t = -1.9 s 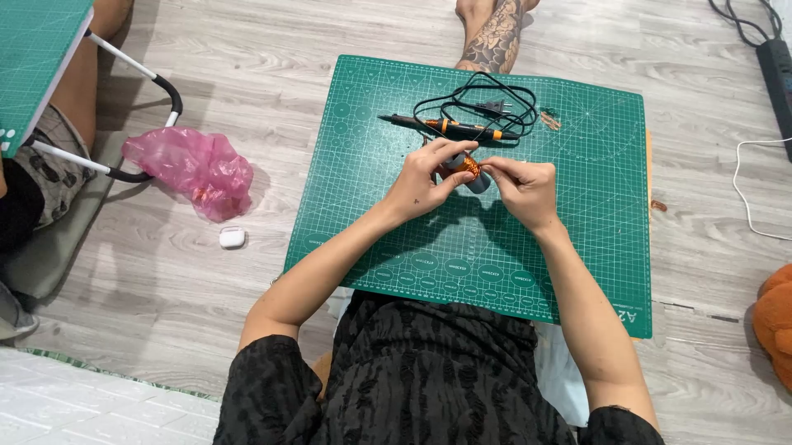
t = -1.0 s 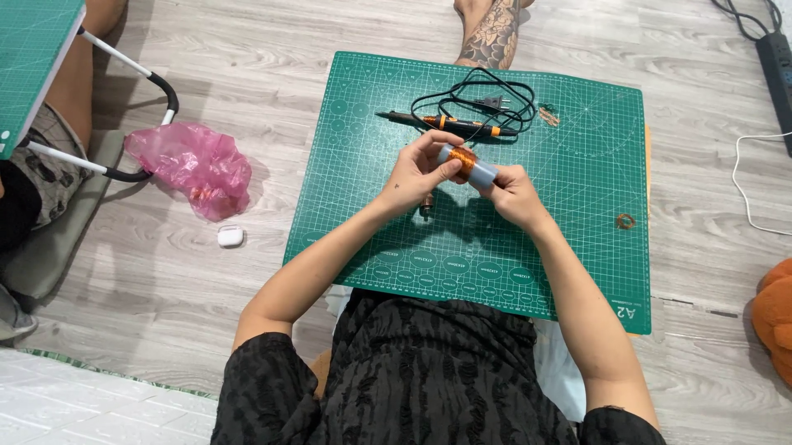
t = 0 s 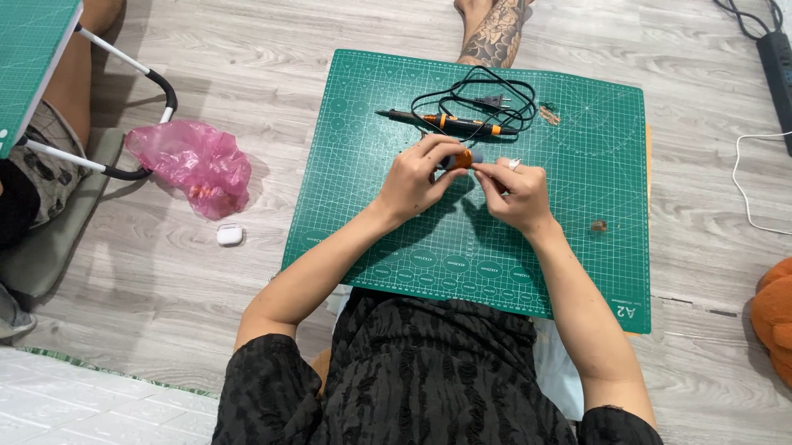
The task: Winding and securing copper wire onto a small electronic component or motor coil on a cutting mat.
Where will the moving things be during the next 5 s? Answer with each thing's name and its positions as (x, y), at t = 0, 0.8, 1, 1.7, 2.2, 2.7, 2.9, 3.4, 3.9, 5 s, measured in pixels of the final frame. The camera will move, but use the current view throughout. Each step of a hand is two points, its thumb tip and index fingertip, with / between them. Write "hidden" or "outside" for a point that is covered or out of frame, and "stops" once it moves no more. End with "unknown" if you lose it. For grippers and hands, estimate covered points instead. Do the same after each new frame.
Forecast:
gray plastic tube wound with copper wire: (460, 158) (461, 153) (469, 169) (455, 163) (465, 161) (459, 182) (446, 163) (465, 162) (460, 167) (444, 164)
small loose coil of copper wire: (599, 226) (556, 198) (558, 205) hidden hidden hidden hidden hidden hidden hidden
left hand: (464, 167)/(465, 149) (447, 144)/(454, 131) (455, 159)/(467, 148) (464, 171)/(461, 153) (456, 156)/(454, 139) (473, 197)/(466, 170) (460, 170)/(453, 157) (455, 158)/(454, 133) (470, 177)/(473, 152) (469, 178)/(464, 159)
right hand: (477, 168)/(473, 171) (480, 164)/(472, 176) (490, 164)/(477, 168) (478, 170)/(473, 173) (485, 175)/(484, 187) (491, 166)/(489, 174) (483, 171)/(483, 180) (474, 175)/(475, 185) (474, 181)/(476, 192) (469, 178)/(473, 197)

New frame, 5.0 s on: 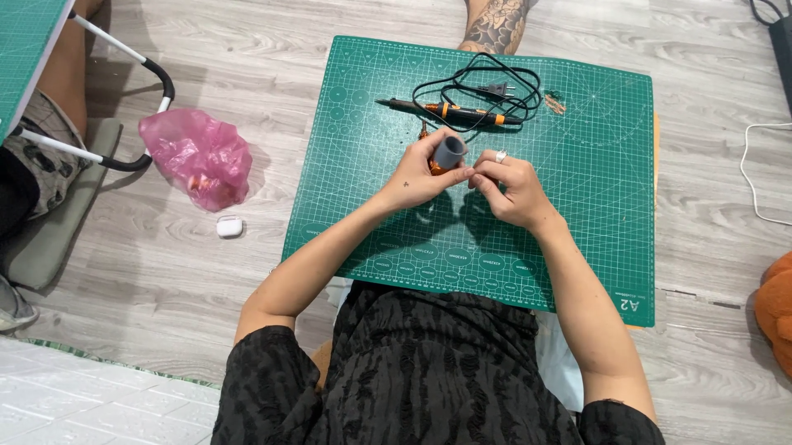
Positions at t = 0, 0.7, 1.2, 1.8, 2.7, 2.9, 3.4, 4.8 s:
gray plastic tube wound with copper wire: (445, 156) (432, 146) (431, 147) (430, 153) (395, 115) (392, 112) (378, 104) (436, 155)
small loose coil of copper wire: hidden (479, 155) (476, 158) (476, 160) (527, 130) (519, 126) (551, 126) (561, 150)
left hand: (471, 169)/(466, 150) (461, 151)/(452, 140) (462, 155)/(449, 143) (457, 147)/(446, 141) (424, 111)/(412, 113) (419, 110)/(409, 111) (406, 99)/(392, 99) (468, 153)/(450, 156)
right hand: (471, 169)/(475, 189) (483, 160)/(478, 145) (479, 163)/(479, 157) (484, 160)/(483, 157) (533, 133)/(531, 135) (525, 131)/(526, 136) (554, 129)/(552, 126) (487, 163)/(462, 165)

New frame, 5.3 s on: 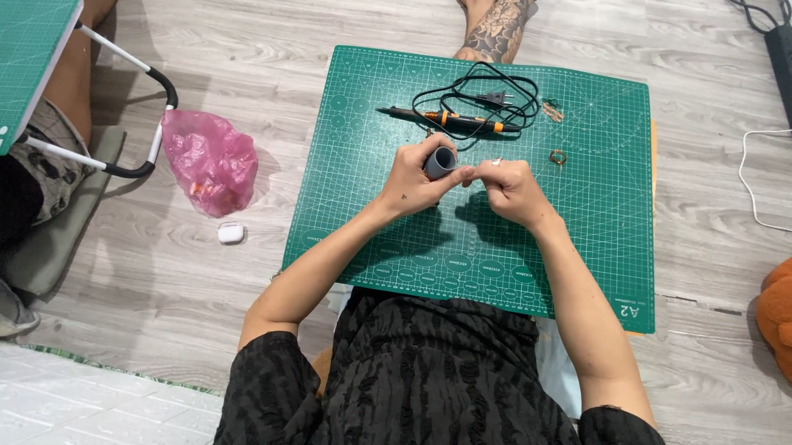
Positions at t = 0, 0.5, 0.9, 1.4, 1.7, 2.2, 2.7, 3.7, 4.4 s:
gray plastic tube wound with copper wire: (439, 163) (467, 201) (476, 196) (470, 187) (469, 174) (461, 150) (466, 162) (471, 172) (463, 165)
small loose coil of copper wire: (558, 157) (568, 159) (577, 176) hidden hidden hidden hidden hidden hidden
left hand: (472, 167)/(454, 165) (476, 214)/(492, 180) (484, 205)/(483, 192) (473, 194)/(487, 167) (473, 181)/(479, 172) (462, 158)/(470, 149) (465, 165)/(472, 150) (476, 179)/(481, 161) (469, 169)/(472, 152)
right hand: (487, 167)/(463, 183) (495, 178)/(469, 175) (498, 153)/(491, 152) (491, 159)/(491, 163) (494, 162)/(494, 166) (487, 174)/(459, 178) (488, 174)/(463, 181) (488, 162)/(488, 164) (487, 162)/(481, 163)

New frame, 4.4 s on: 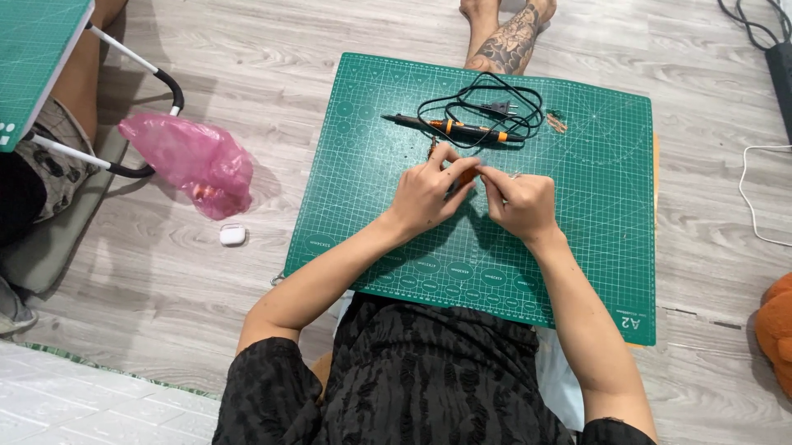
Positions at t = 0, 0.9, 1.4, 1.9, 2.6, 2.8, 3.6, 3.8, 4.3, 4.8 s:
gray plastic tube wound with copper wire: (467, 174) (460, 150) (472, 171) (475, 187) (469, 167) (466, 158) (450, 140) (450, 138) (451, 144) (480, 198)
left hand: (473, 179)/(476, 162) (464, 160)/(463, 130) (473, 173)/(477, 149) (473, 192)/(473, 166) (472, 176)/(473, 156) (468, 167)/(464, 148) (443, 139)/(443, 128) (441, 136)/(442, 127) (442, 140)/(443, 129) (482, 203)/(483, 166)
right hand: (491, 172)/(484, 173) (481, 180)/(460, 174) (493, 171)/(477, 183) (497, 175)/(486, 179) (489, 179)/(487, 182) (483, 179)/(474, 177) (479, 183)/(459, 174) (473, 187)/(451, 181) (476, 190)/(453, 193) (498, 168)/(484, 168)

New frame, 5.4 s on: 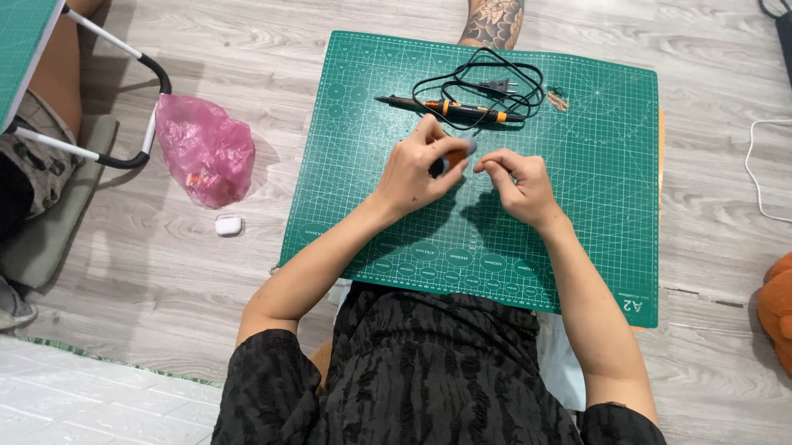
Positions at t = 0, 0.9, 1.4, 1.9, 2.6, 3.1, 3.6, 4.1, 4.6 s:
gray plastic tube wound with copper wire: (453, 157) (452, 140) (472, 162) (462, 171) (451, 143) (464, 152) (458, 154) (453, 146) (453, 140)
left hand: (464, 161)/(467, 147) (457, 142)/(465, 124) (464, 152)/(476, 134) (470, 182)/(471, 155) (456, 146)/(450, 131) (458, 147)/(471, 130) (471, 163)/(475, 136) (464, 149)/(467, 127) (451, 137)/(467, 123)
right hand: (487, 162)/(476, 170) (482, 164)/(463, 169) (497, 156)/(474, 163) (494, 151)/(492, 156) (473, 165)/(470, 169) (485, 163)/(477, 170) (482, 168)/(477, 178) (477, 170)/(462, 180) (480, 167)/(466, 177)

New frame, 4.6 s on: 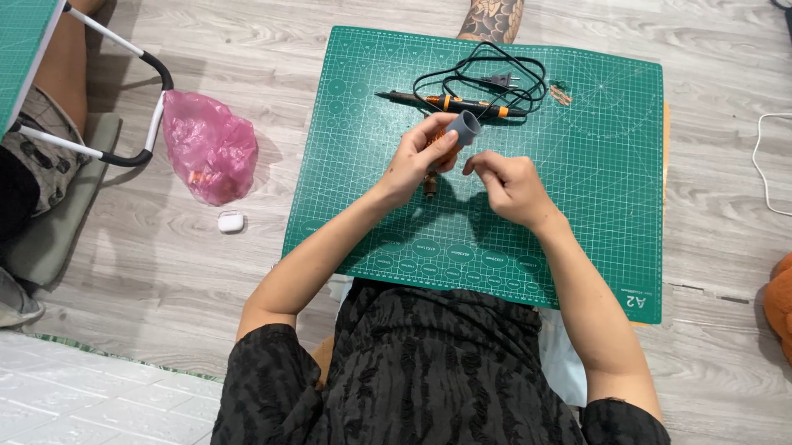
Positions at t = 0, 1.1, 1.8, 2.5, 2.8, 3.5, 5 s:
gray plastic tube wound with copper wire: (455, 136) (461, 181) (453, 173) (455, 180) (458, 183) (458, 182) (471, 193)
left hand: (453, 132)/(470, 118) (475, 187)/(479, 177) (470, 187)/(466, 162) (470, 198)/(469, 170) (473, 199)/(472, 174) (473, 197)/(470, 174) (481, 205)/(490, 172)
right hand: (483, 163)/(469, 173) (488, 154)/(483, 154) (499, 147)/(495, 140) (536, 131)/(510, 123) (546, 129)/(518, 127) (541, 134)/(517, 135) (519, 141)/(538, 187)

